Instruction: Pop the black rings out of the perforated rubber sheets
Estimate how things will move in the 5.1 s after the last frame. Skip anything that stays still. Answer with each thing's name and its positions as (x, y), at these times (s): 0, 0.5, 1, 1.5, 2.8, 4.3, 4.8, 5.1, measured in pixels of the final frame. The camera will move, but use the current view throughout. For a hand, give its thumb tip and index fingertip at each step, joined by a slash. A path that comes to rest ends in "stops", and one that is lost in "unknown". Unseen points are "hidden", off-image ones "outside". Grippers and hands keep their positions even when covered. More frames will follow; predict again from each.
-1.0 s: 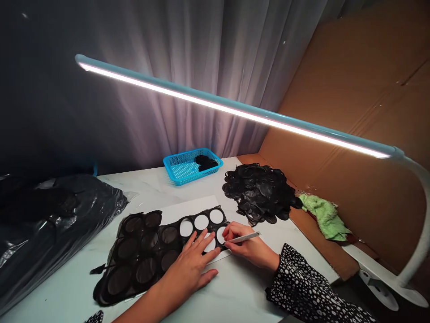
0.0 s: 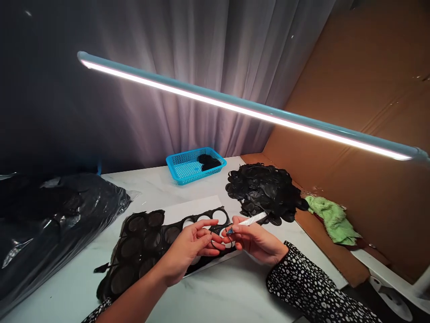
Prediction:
white pen-shaped picking tool: (249, 222) (248, 226) (237, 217) (239, 215) (231, 206) (250, 203) (217, 257) (229, 237)
bunch of thin black rubber rings: (222, 239) (226, 241) (221, 220) (226, 205) (218, 202) (241, 212) (194, 259) (204, 240)
left hand: (219, 232)/(220, 222) (213, 233)/(217, 224) (216, 250)/(219, 229) (215, 249)/(219, 230) (202, 261)/(206, 239) (198, 290)/(208, 264) (185, 302)/(194, 276) (196, 300)/(200, 265)
right hand: (232, 228)/(240, 230) (237, 227)/(241, 231) (222, 224)/(228, 228) (233, 206)/(232, 209) (225, 203)/(226, 207) (235, 204)/(236, 209) (198, 262)/(205, 266) (206, 241)/(215, 245)

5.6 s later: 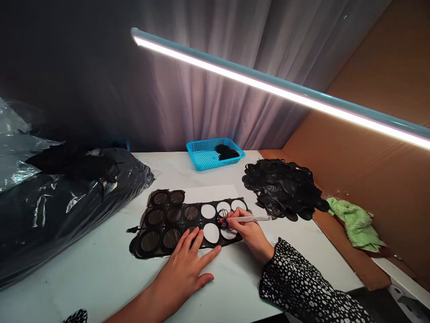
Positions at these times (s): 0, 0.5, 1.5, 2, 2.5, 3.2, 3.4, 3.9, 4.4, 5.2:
white pen-shaped picking tool: (250, 219) (254, 216) outside (290, 231) (242, 226) (232, 242) (225, 281) (238, 197) (225, 214) (225, 214)
bunch of thin black rubber rings: (224, 217) (226, 214) outside (262, 227) (224, 226) (221, 230) (216, 236) (213, 224) (210, 211) (209, 211)
right hand: (227, 218)/(234, 224) (232, 214)/(237, 221) outside (270, 214)/(273, 215) (219, 231)/(225, 234) (215, 245)/(218, 248) (212, 248)/(209, 254) (223, 203)/(227, 206) (210, 220)/(217, 221) (209, 218)/(215, 222)

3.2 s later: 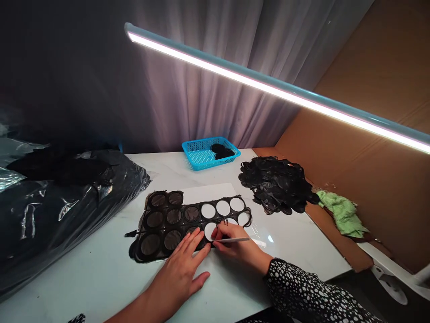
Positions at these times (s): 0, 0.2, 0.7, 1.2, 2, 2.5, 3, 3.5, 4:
white pen-shaped picking tool: (232, 240) (228, 278) (237, 195) (225, 212) (224, 213) (227, 214) (257, 192) (253, 199) (258, 239)
bunch of thin black rubber rings: (222, 228) (216, 235) (213, 223) (209, 211) (209, 210) (217, 202) (233, 203) (228, 210) (218, 201)
left hand: (204, 269)/(212, 247) (201, 268)/(212, 246) (208, 249)/(209, 223) (208, 249)/(208, 223) (207, 248)/(209, 224) (207, 247)/(210, 224) (218, 216)/(215, 197) (232, 209)/(228, 191) (218, 189)/(207, 169)
right hand: (216, 244)/(220, 246) (214, 246)/(211, 253) (222, 202)/(227, 204) (210, 219)/(217, 220) (209, 218)/(215, 221) (219, 203)/(217, 204) (239, 197)/(245, 202) (240, 211)/(245, 212) (228, 238)/(232, 238)

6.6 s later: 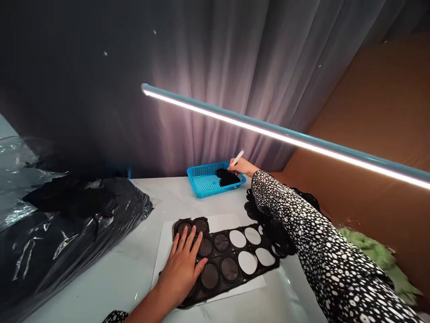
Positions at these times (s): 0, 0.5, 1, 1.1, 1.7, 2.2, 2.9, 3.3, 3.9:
white pen-shaped picking tool: (238, 158) (234, 167) (233, 165) (234, 164) (231, 166) (230, 167) (243, 163) (237, 229) (237, 229)
bunch of thin black rubber rings: (231, 171) (232, 178) stops
left hand: (204, 257)/(203, 233) (204, 258)/(204, 234) (204, 257)/(204, 234) (204, 257)/(204, 234) (204, 257)/(204, 234) (204, 257)/(204, 234) (205, 257)/(203, 232) (218, 275)/(220, 248) (219, 284)/(224, 255)
right hand: (225, 173)/(231, 170) (230, 181)/(232, 178) (225, 180)/(231, 177) (225, 180)/(230, 177) (225, 181)/(230, 178) (224, 182)/(229, 179) (228, 173)/(233, 175) (222, 238)/(226, 239) (226, 245)/(228, 243)

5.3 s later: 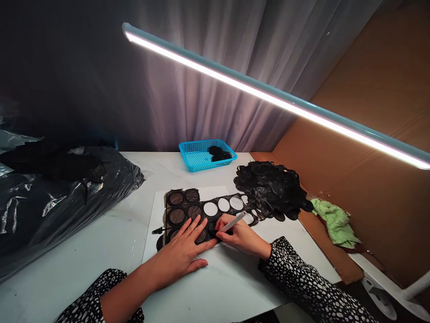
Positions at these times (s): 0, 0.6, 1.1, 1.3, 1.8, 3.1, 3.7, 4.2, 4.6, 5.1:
white pen-shaped picking tool: (232, 223) (283, 181) (260, 187) (210, 202) (206, 202) (202, 189) (203, 191) (190, 181) (186, 190) (184, 194)
left hand: (204, 261)/(217, 240) (203, 251)/(209, 236) (142, 203)/(157, 190) (183, 227)/(191, 213) (188, 242)/(194, 225) (187, 223)/(189, 207) (187, 223)/(188, 207) (148, 200)/(145, 211) (171, 222)/(173, 212) (171, 229)/(173, 212)
right hand: (218, 233)/(223, 236) (276, 183)/(277, 185) (236, 188)/(239, 192) (193, 212)/(198, 212) (194, 216)/(198, 215) (189, 200)/(194, 201) (202, 188)/(199, 189) (181, 187)/(184, 190) (174, 203)/(174, 202) (173, 207)/(174, 207)

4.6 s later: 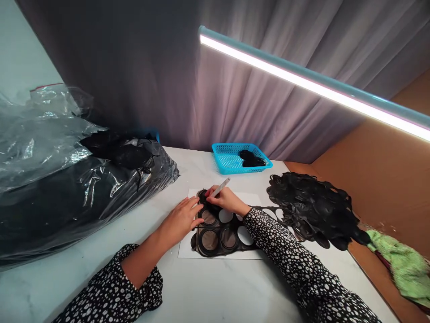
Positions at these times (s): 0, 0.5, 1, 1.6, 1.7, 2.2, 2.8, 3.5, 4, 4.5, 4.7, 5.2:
white pen-shaped picking tool: (220, 188) (218, 192) (244, 183) (222, 208) (222, 208) (257, 190) (226, 233) (279, 197) (246, 228) (243, 229) (231, 266) (335, 198)
thin black rubber disc: (205, 196) (204, 197) (230, 179) hidden hidden hidden hidden hidden hidden hidden hidden hidden
thin black rubber disc: (208, 216) (208, 216) (208, 216) (205, 217) (205, 217) (242, 186) hidden hidden hidden hidden hidden hidden
thin black rubber disc: (210, 240) (210, 240) (210, 240) (210, 240) (210, 240) (210, 240) (204, 240) (253, 199) hidden hidden hidden hidden
left hand: (204, 218)/(206, 208) (203, 224)/(205, 207) (198, 218)/(201, 202) (200, 240)/(205, 228) (202, 242)/(206, 229) (202, 242)/(205, 231) (198, 267)/(208, 254) (196, 263)/(205, 255) (219, 263)/(229, 247) (214, 261)/(227, 247) stops
right hand: (208, 199)/(208, 199) (206, 203)/(207, 204) (234, 182)/(234, 186) (208, 217)/(213, 220) (207, 218)/(213, 220) (243, 188)/(243, 193) (209, 243)/(217, 247) (256, 194)/(257, 202) (229, 234)/(232, 239) (227, 238)/(230, 242) (225, 240)/(224, 245) (321, 198)/(324, 202)

